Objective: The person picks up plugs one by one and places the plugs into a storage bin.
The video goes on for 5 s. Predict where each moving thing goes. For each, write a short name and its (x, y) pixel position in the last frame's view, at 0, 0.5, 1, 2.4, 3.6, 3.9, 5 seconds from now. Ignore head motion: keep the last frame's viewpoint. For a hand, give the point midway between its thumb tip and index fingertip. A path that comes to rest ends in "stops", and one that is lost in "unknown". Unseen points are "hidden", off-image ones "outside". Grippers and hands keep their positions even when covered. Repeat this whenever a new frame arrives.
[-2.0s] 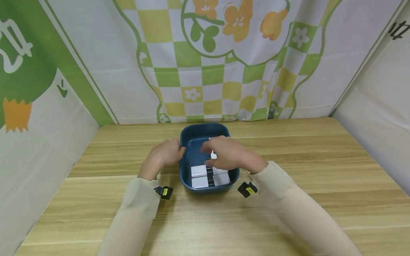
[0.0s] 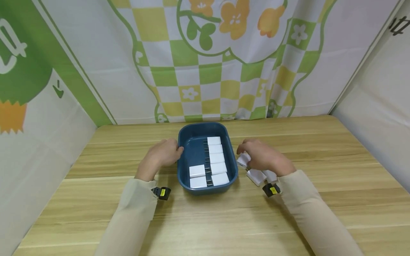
white plug adapter: (243, 160) (243, 160) (243, 159) (242, 148) (225, 151) (214, 149) (193, 155)
right hand: (237, 158) (237, 159) (237, 158) (232, 149) (215, 153) (205, 150) (188, 157)

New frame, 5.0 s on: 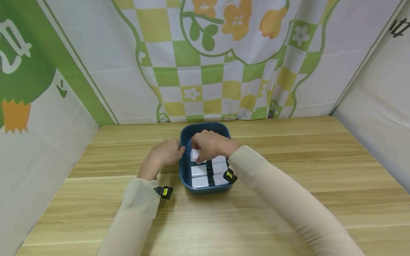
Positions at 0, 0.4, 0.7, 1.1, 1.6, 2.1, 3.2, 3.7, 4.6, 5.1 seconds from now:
right hand: (190, 157) (190, 159) (189, 158) (190, 159) (189, 160) (191, 161) (188, 155) (193, 149) (218, 151) (237, 153)

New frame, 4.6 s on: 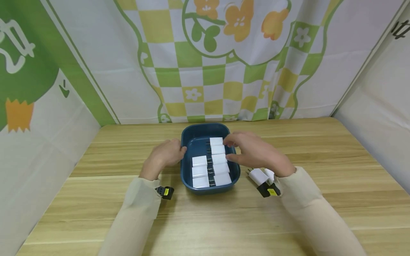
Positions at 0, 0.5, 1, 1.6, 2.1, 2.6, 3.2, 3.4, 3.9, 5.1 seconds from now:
white plug adapter: (258, 176) (258, 176) (258, 176) (258, 177) (255, 176) (253, 161) (256, 148) (254, 146) (251, 143) (229, 138)
right hand: (219, 151) (238, 153) (247, 163) (250, 175) (248, 176) (246, 163) (247, 149) (245, 146) (243, 143) (220, 138)

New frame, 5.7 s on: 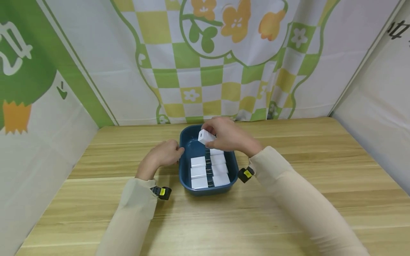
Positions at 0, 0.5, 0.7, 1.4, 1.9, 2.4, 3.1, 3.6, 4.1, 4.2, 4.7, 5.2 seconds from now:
white plug adapter: (206, 137) (197, 139) (195, 141) (193, 146) (194, 149) (194, 152) stops
right hand: (199, 138) (191, 139) (189, 141) (189, 146) (190, 151) (190, 150) (189, 150) (189, 146) (196, 144) (198, 144) (212, 147) (227, 148)

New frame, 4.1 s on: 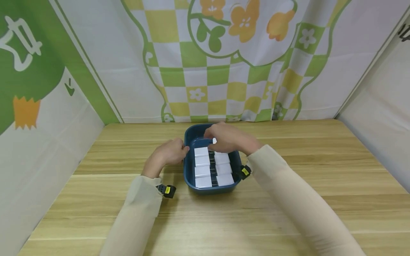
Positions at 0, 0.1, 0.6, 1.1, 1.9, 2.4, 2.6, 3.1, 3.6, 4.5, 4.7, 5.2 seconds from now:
white plug adapter: (279, 176) (279, 176) (279, 176) (279, 176) (279, 176) (279, 176) (279, 176) (279, 177) (273, 166) (273, 147) (273, 147) (273, 142)
right hand: (201, 143) (203, 143) (217, 147) (232, 148) (253, 158) (261, 167) (265, 174) (266, 177) (262, 167) (260, 147) (260, 146) (261, 143)

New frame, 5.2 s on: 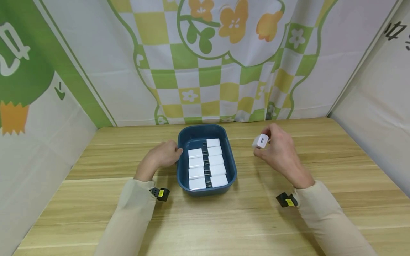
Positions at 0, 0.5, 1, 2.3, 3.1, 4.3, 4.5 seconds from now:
white plug adapter: (261, 142) (258, 142) (252, 143) (195, 132) (191, 138) (192, 145) (192, 145)
right hand: (253, 143) (250, 143) (244, 143) (188, 133) (186, 140) (187, 142) (187, 143)

